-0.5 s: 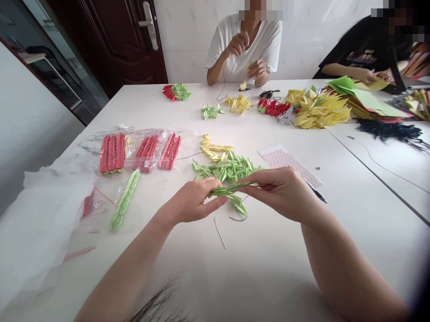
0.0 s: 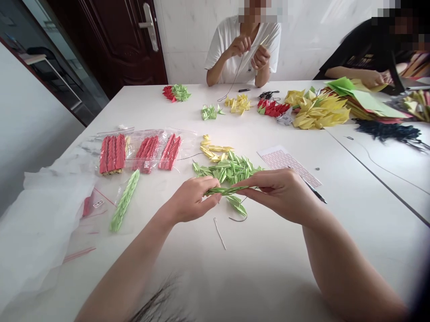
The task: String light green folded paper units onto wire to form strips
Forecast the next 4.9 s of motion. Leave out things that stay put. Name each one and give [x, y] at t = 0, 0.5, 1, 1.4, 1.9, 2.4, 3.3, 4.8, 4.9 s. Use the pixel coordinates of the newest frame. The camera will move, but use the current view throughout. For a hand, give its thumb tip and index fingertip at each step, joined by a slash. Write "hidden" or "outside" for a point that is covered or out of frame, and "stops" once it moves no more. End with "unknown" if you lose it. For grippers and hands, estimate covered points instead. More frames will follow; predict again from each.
strip of light green folded paper units on wire: [223, 191] [217, 205] [215, 199] [214, 199] [211, 207] [210, 210] [214, 206] [215, 191] [215, 192]
left hand: [222, 194]/[214, 199] [236, 219]/[222, 212] [228, 208]/[221, 211] [230, 204]/[223, 204] [223, 183]/[231, 203] [224, 183]/[228, 204] [226, 200]/[232, 203] [208, 193]/[211, 204] [208, 194]/[212, 204]
right hand: [237, 188]/[231, 191] [232, 194]/[258, 197] [232, 183]/[233, 182] [229, 182]/[230, 179] [228, 188]/[224, 182] [244, 175]/[242, 181] [247, 166]/[244, 170] [222, 197]/[215, 183] [225, 193]/[216, 185]

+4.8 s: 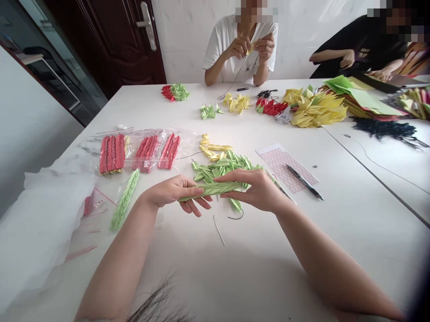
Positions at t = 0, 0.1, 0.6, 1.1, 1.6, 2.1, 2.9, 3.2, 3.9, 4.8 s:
strip of light green folded paper units on wire: [214, 189] [214, 190] [211, 192] [202, 194] [201, 197] [206, 190] [202, 192] [203, 191] [203, 204] [212, 191]
left hand: [207, 191]/[211, 201] [207, 191]/[211, 202] [212, 196]/[216, 197] [212, 198]/[208, 202] [215, 196]/[214, 203] [217, 193]/[214, 199] [213, 190]/[212, 196] [213, 189]/[213, 195] [219, 205]/[216, 211] [205, 198]/[207, 197]
right hand: [221, 194]/[214, 181] [224, 190]/[215, 182] [219, 198]/[213, 185] [226, 188]/[229, 191] [229, 184]/[232, 194] [229, 174]/[238, 189] [225, 174]/[233, 189] [232, 173]/[233, 182] [222, 206]/[216, 198] [221, 198]/[214, 186]

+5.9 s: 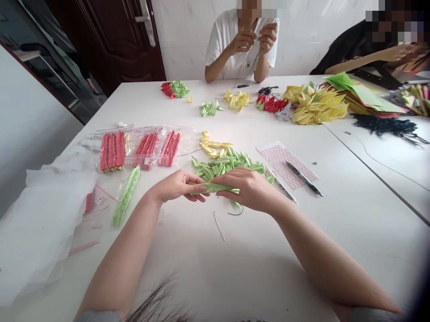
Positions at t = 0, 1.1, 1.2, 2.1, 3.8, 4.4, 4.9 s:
strip of light green folded paper units on wire: [214, 188] [215, 188] [215, 189] [212, 195] [179, 186] [167, 177] [165, 177]
small light green folded paper unit: [236, 204] [236, 204] [236, 204] [236, 204] [236, 204] [236, 204] [217, 194]
left hand: [212, 190]/[214, 189] [214, 193]/[212, 195] [216, 194]/[213, 196] [215, 199]/[213, 202] [205, 177]/[196, 184] [186, 162]/[180, 170] [190, 163]/[184, 163]

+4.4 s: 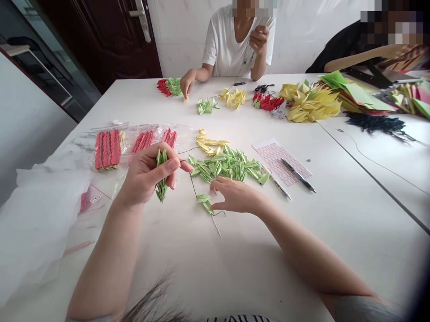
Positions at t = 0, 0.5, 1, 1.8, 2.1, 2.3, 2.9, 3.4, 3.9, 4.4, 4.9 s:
strip of light green folded paper units on wire: [161, 175] [160, 175] [193, 221] [199, 230] [190, 217] [199, 217] stops
small light green folded paper unit: [208, 207] [212, 191] [228, 186] hidden hidden hidden [219, 208] stops
small stack of light green folded paper units: hidden hidden hidden hidden hidden hidden [217, 177] [215, 179] [215, 173] [212, 175] [209, 181]
left hand: [180, 160]/[175, 168] [185, 161]/[179, 161] [221, 184]/[218, 175] [212, 174]/[207, 177] [211, 176]/[206, 172] [213, 180]/[208, 173] [220, 186]/[217, 179] [218, 187]/[214, 189] [219, 188]/[216, 183] [218, 182]/[216, 180] [212, 184]/[213, 188]
right hand: [212, 208]/[213, 194] [206, 196]/[208, 194] [217, 194]/[213, 161] [252, 159]/[243, 140] [254, 169]/[245, 156] [245, 180]/[237, 175] [223, 178]/[224, 180] [220, 182]/[223, 180] [217, 177]/[221, 172] [218, 179]/[213, 184] [220, 181]/[212, 187]

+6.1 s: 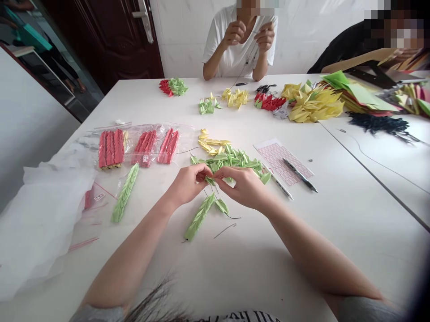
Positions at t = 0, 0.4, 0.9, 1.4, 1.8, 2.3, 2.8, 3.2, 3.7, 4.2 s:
strip of light green folded paper units on wire: [200, 216] [200, 216] [200, 216] [201, 215] [201, 215] [201, 215] [200, 217] [198, 221] [195, 226] [197, 221]
small stack of light green folded paper units: [211, 180] [214, 181] [217, 181] [218, 182] [215, 182] [215, 184] [219, 190] [223, 199] [223, 200] [212, 181]
left hand: [209, 182]/[212, 179] [217, 187]/[217, 172] [220, 189]/[219, 183] [221, 186]/[220, 187] [220, 186]/[220, 182] [221, 190]/[219, 187] [219, 195]/[220, 193] [220, 208]/[221, 205] [218, 210]/[218, 208] [212, 182]/[217, 183]
right hand: [218, 179]/[215, 181] [220, 172]/[219, 176] [221, 172]/[223, 178] [220, 176]/[221, 182] [221, 172]/[222, 177] [221, 171]/[223, 178] [216, 182]/[222, 190] [224, 192]/[229, 197] [229, 193]/[234, 197] [217, 171]/[215, 182]

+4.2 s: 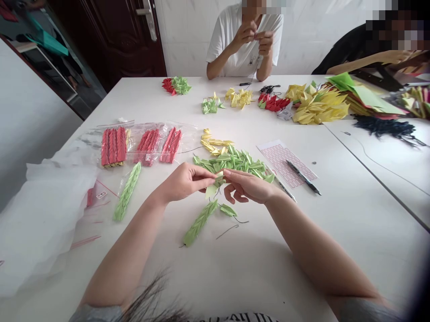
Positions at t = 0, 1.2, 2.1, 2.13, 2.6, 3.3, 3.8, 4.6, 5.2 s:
strip of light green folded paper units on wire: [200, 222] [197, 221] [200, 212] [201, 212] [205, 203] [197, 187] [194, 187] [197, 172] [209, 176]
small light green folded paper unit: [228, 210] [228, 210] [228, 210] [228, 210] [228, 210] [236, 202] [242, 196] [245, 201] [242, 195]
small stack of light green folded paper units: [216, 182] [214, 178] [219, 180] [220, 180] [228, 169] [236, 159] [237, 161] [220, 170] [228, 168]
left hand: [216, 183]/[220, 183] [216, 189]/[217, 175] [221, 176]/[220, 182] [221, 175]/[220, 182] [216, 169]/[218, 187] [222, 194]/[208, 187] [213, 186]/[213, 183] [222, 175]/[210, 178] [225, 186]/[218, 185]
right hand: [221, 172]/[219, 183] [221, 175]/[224, 182] [218, 186]/[213, 177] [219, 185]/[213, 176] [226, 178]/[223, 165] [236, 164]/[234, 156] [239, 164]/[239, 164] [248, 151]/[245, 156] [228, 170]/[232, 175]

